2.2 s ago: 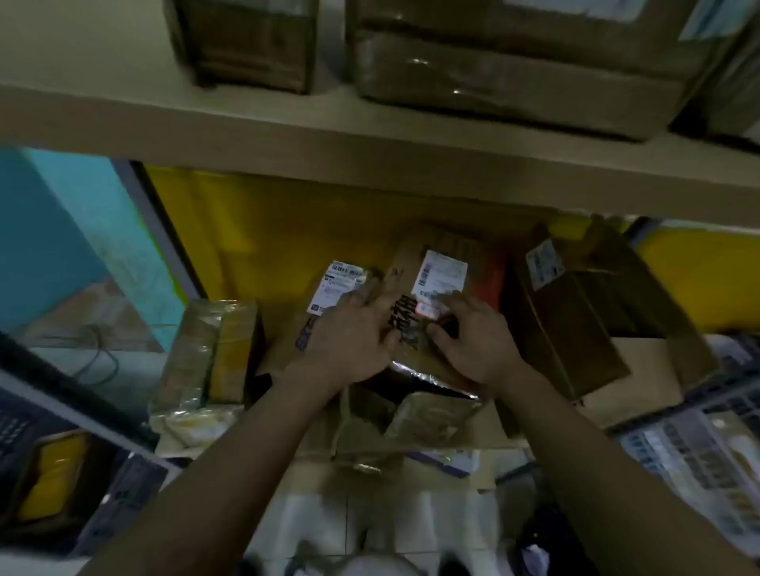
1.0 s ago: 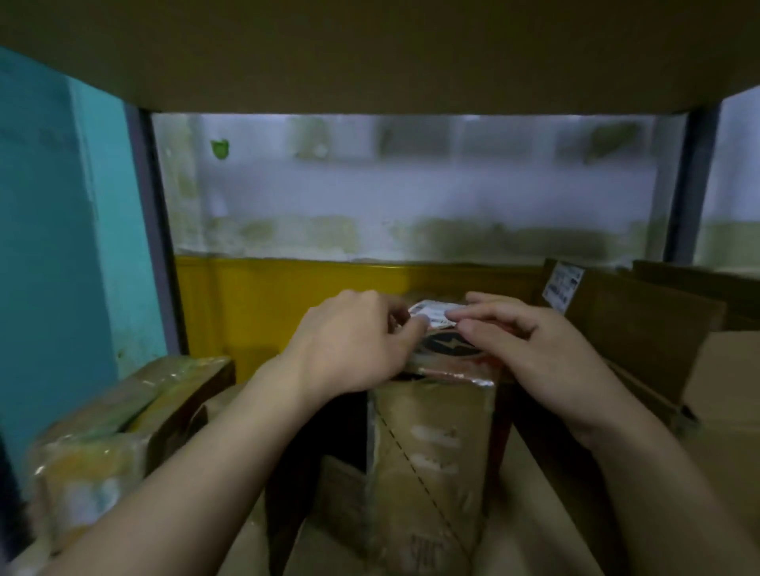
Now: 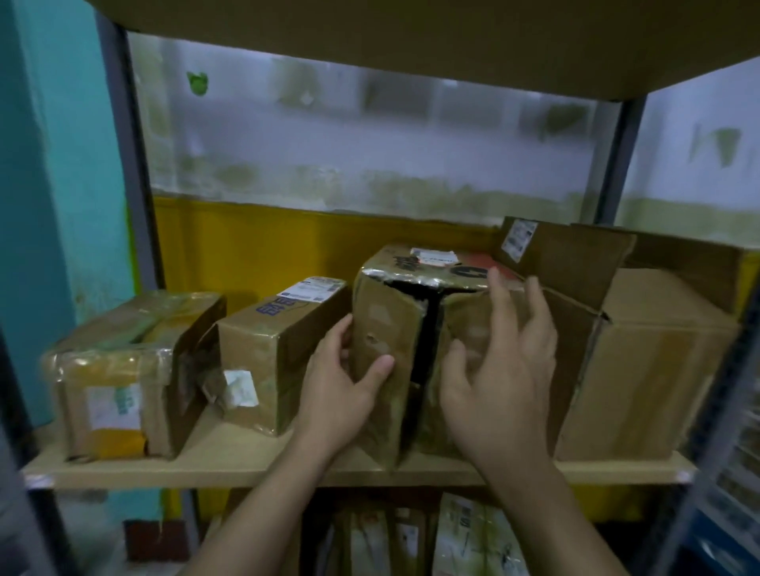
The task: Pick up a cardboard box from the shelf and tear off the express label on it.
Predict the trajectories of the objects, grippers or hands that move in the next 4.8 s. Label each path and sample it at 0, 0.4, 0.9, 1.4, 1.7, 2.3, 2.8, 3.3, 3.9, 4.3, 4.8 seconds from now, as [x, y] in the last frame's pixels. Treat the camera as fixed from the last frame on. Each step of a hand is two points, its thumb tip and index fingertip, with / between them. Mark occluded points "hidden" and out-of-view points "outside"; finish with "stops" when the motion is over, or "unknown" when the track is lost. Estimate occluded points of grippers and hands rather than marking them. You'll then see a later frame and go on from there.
small cardboard box with yellow tape: [133, 371] [133, 371] [133, 371] [199, 345] [196, 337] [153, 308] [174, 310] [167, 305] [151, 317] [158, 315] [164, 314]
white express label with red stamp: hidden hidden hidden hidden hidden [154, 299] [172, 310] [168, 304] [154, 321] [161, 317] [162, 318]
narrow cardboard box with blue print: [283, 350] [283, 350] [283, 350] [324, 328] [333, 342] stops
large cardboard box with red patch and loose flaps: [433, 350] [388, 350] stops
left hand: [388, 359]/[352, 312] [259, 337]/[267, 319] [202, 371]/[142, 318] [236, 376]/[178, 327] [231, 373]/[171, 321] [128, 333]/[70, 338] [168, 367]/[142, 348] [153, 353]/[141, 342] [169, 362]/[130, 353] [168, 364]/[129, 351] [167, 365]/[123, 353]
right hand: [458, 338]/[493, 266] [337, 365]/[313, 319] [227, 362]/[251, 301] [307, 342]/[319, 301] [226, 359]/[230, 315] [177, 323]/[213, 323] [192, 353]/[203, 318] [187, 319]/[201, 318] [182, 371]/[194, 329] [185, 364]/[194, 330] [182, 363]/[186, 334]

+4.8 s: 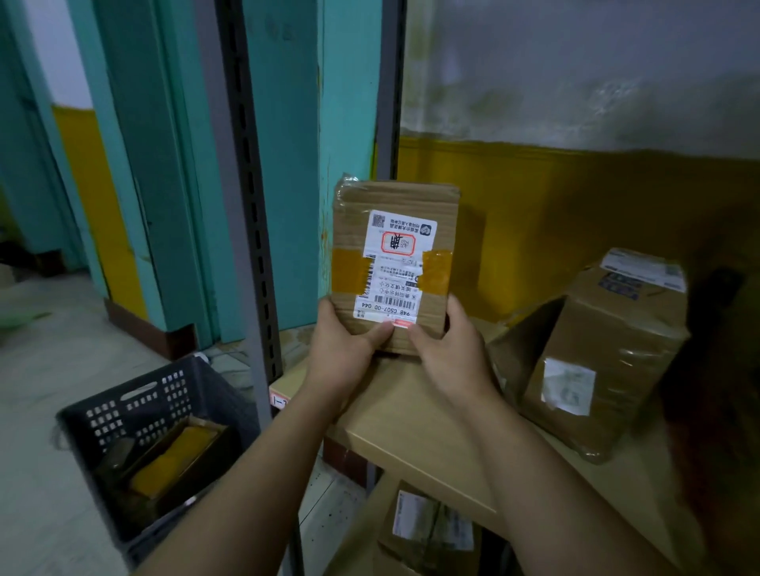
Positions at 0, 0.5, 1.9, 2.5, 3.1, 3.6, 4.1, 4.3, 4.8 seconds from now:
small cardboard box with yellow tape: [393, 264] [394, 264] [375, 266] [378, 269] [375, 264] [382, 257] [396, 262] [395, 265] [389, 286]
white express label with red stamp: [395, 268] [395, 269] [375, 275] [385, 274] [380, 271] [383, 258] [392, 265] [394, 265] [387, 284]
left hand: [391, 322]/[355, 297] [394, 322]/[355, 297] [366, 305]/[323, 284] [347, 285]/[355, 295] [344, 286]/[350, 291] [359, 291]/[366, 293] [388, 313]/[392, 333] [390, 315]/[389, 331] [375, 296]/[290, 277]
right hand: [407, 323]/[416, 291] [406, 324]/[415, 293] [393, 317]/[415, 315] [399, 323]/[423, 313] [403, 321]/[423, 307] [399, 295]/[469, 279] [416, 285]/[423, 296] [421, 296]/[420, 302] [434, 292]/[450, 288]

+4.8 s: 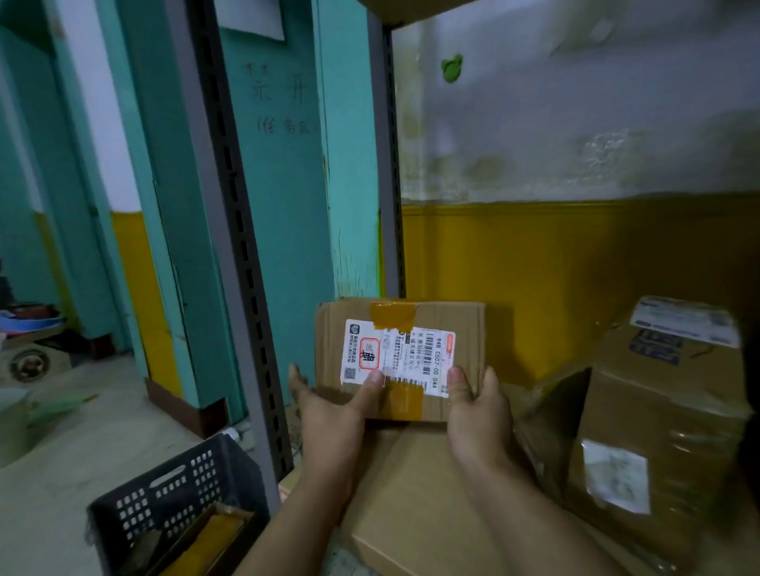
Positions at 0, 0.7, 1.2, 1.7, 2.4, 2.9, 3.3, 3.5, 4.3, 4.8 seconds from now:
left hand: [384, 373]/[300, 357] [381, 371]/[335, 350] [370, 373]/[339, 357] [372, 373]/[341, 356] [360, 376]/[327, 364] [366, 380]/[333, 368] [356, 380]/[327, 371] stops
right hand: [448, 361]/[467, 355] [444, 379]/[463, 325] [449, 388]/[457, 330] [450, 378]/[456, 328] [433, 384]/[453, 323] [439, 385]/[435, 345] [433, 389]/[444, 332] [431, 394]/[440, 332] [436, 395]/[430, 355] [429, 400]/[446, 332]

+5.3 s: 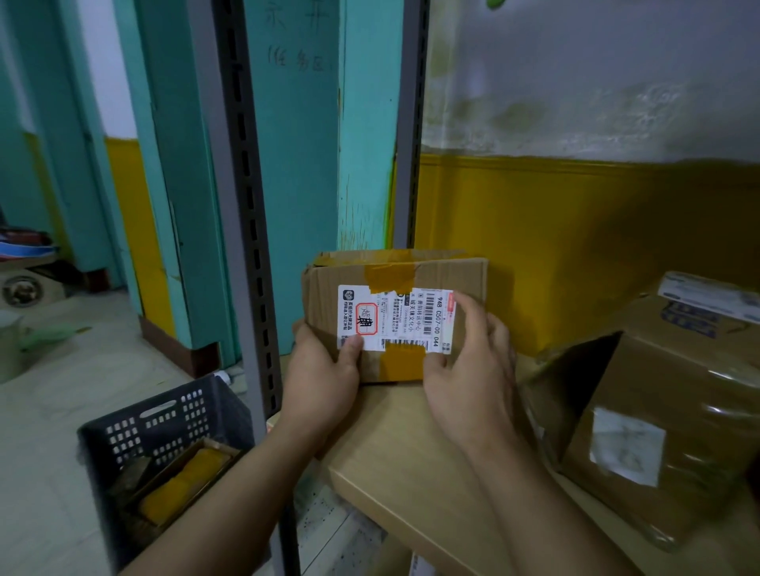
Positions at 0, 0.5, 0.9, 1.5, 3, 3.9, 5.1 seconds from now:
small cardboard box with yellow tape: [394, 316] [395, 316] [391, 316] [392, 317] [389, 316] [399, 318] [418, 323]
white express label with red stamp: [395, 318] [396, 318] [393, 318] [394, 318] [390, 316] [398, 319] [416, 328]
left hand: [354, 332]/[324, 319] [355, 332]/[324, 318] [350, 332]/[327, 322] [354, 333]/[325, 319] [351, 334]/[325, 322] [352, 331]/[328, 323] [369, 339]/[339, 323]
right hand: [432, 351]/[455, 288] [436, 348]/[455, 287] [431, 350]/[452, 292] [436, 351]/[452, 287] [429, 356]/[428, 342] [455, 315]/[461, 297] [487, 312]/[484, 319]

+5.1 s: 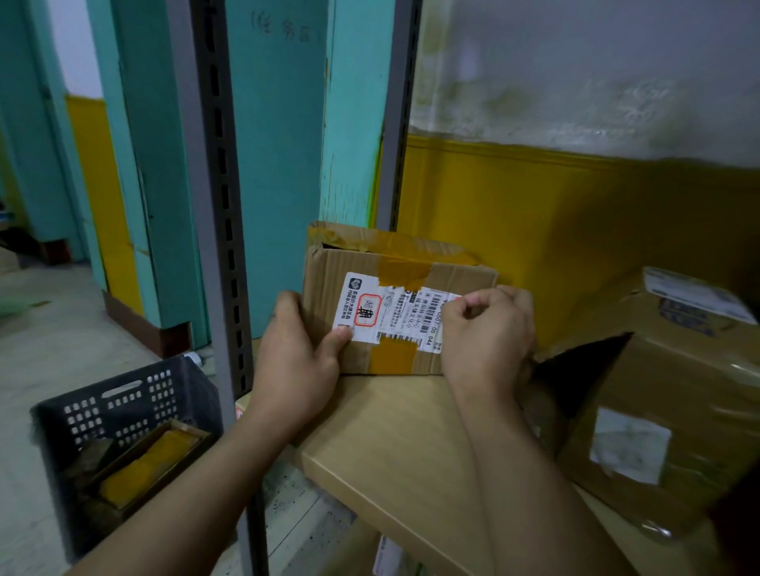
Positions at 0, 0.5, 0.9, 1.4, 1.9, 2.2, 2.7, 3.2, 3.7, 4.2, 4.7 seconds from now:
small cardboard box with yellow tape: [398, 306] [397, 307] [395, 306] [394, 306] [394, 305] [394, 307] [392, 308] [392, 305] [391, 307] [382, 308] [378, 306]
white express label with red stamp: [395, 312] [393, 314] [388, 314] [389, 312] [389, 314] [389, 314] [387, 313] [386, 311] [386, 314] [375, 317] [372, 311]
left hand: [346, 322]/[316, 303] [345, 321]/[313, 302] [344, 321]/[312, 301] [343, 319]/[309, 302] [344, 321]/[312, 304] [346, 322]/[313, 302] [341, 319]/[310, 303] [341, 321]/[311, 301] [341, 322]/[311, 302] [330, 325]/[303, 305] [326, 321]/[301, 304]
right hand: [468, 299]/[465, 305] [465, 299]/[464, 305] [460, 300]/[461, 309] [454, 303]/[459, 308] [454, 297]/[458, 302] [459, 297]/[457, 304] [459, 294]/[458, 304] [443, 293]/[454, 297] [457, 297]/[454, 303] [438, 303]/[438, 308] [433, 300]/[439, 301]

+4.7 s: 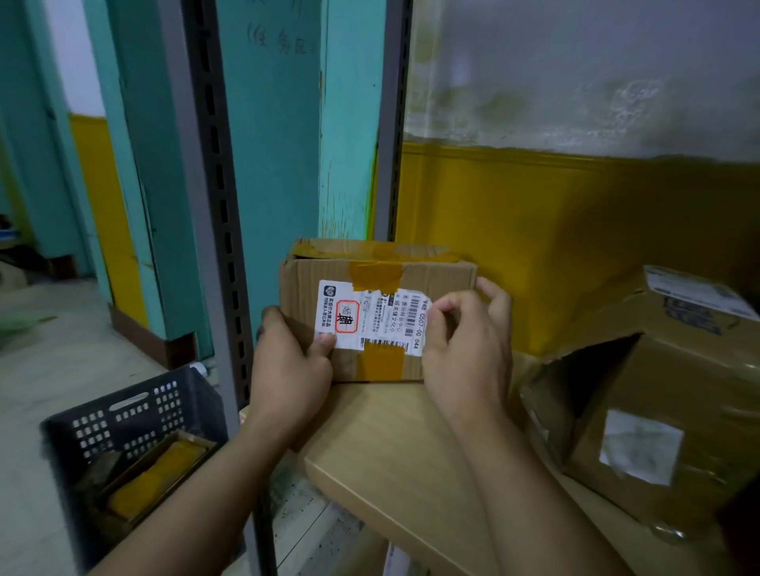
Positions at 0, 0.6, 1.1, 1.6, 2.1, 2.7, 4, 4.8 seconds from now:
left hand: [327, 329]/[302, 313] [332, 329]/[306, 313] [331, 327]/[304, 312] [327, 331]/[303, 314] [326, 332]/[302, 313] [325, 333]/[299, 313] [327, 330]/[299, 312] [353, 328]/[293, 288]
right hand: [431, 305]/[437, 305] [434, 304]/[440, 307] [435, 300]/[434, 308] [433, 308]/[430, 317] [427, 312]/[426, 320] [426, 315]/[425, 319] [421, 320]/[419, 317] [432, 303]/[426, 303]

